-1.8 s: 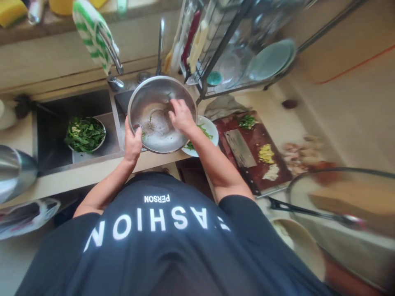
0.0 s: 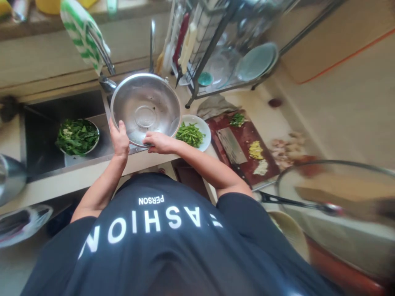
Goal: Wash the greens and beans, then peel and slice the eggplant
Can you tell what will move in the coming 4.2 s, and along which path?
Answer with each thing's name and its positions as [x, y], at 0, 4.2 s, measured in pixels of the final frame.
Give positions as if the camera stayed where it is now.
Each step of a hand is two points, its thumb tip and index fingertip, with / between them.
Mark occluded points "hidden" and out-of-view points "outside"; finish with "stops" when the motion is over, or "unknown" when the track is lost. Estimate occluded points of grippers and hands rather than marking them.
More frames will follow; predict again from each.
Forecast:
stainless steel bowl: [146, 110] [134, 117]
left hand: [120, 119]/[113, 111] [113, 119]/[115, 119]
right hand: [149, 153]/[146, 149] [153, 119]/[150, 122]

